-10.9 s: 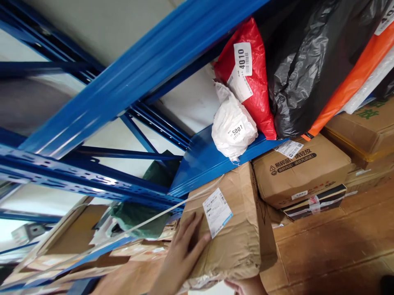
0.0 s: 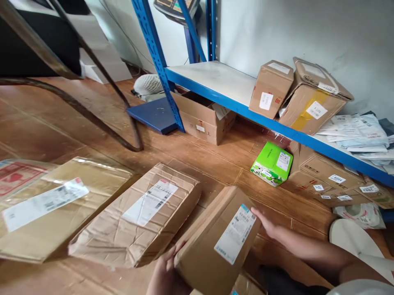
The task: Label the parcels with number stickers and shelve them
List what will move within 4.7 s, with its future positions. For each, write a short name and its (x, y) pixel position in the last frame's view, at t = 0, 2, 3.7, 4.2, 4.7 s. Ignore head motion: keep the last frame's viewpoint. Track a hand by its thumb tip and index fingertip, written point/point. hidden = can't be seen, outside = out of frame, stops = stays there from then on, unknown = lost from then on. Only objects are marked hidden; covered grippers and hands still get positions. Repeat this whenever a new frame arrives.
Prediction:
small brown box with shipping label: (219, 239) (284, 154) stops
flat wrinkled taped cardboard parcel: (140, 215) (180, 193) (241, 148) stops
small brown box with blue-marked label: (245, 287) (245, 287) (245, 287) (231, 256) (232, 210)
left hand: (185, 234)/(195, 231) (155, 207)/(151, 205) unknown
right hand: (251, 206)/(244, 212) (187, 244)/(178, 205) unknown

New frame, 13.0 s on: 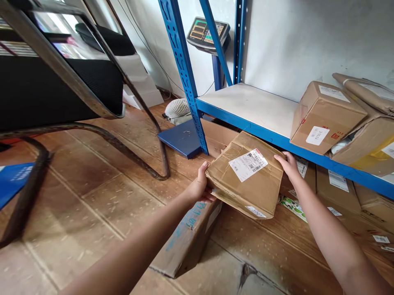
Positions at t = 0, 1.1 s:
right hand: (274, 156)/(278, 156) (277, 200)/(279, 194)

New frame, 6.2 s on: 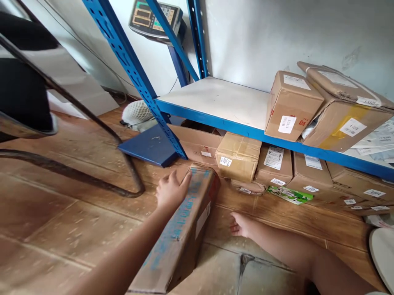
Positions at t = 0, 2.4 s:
long cardboard box with blue print: (179, 229) (260, 268)
left hand: (192, 170)/(177, 170) (232, 238)/(246, 260)
right hand: (230, 214)/(228, 218) (293, 241)/(284, 281)

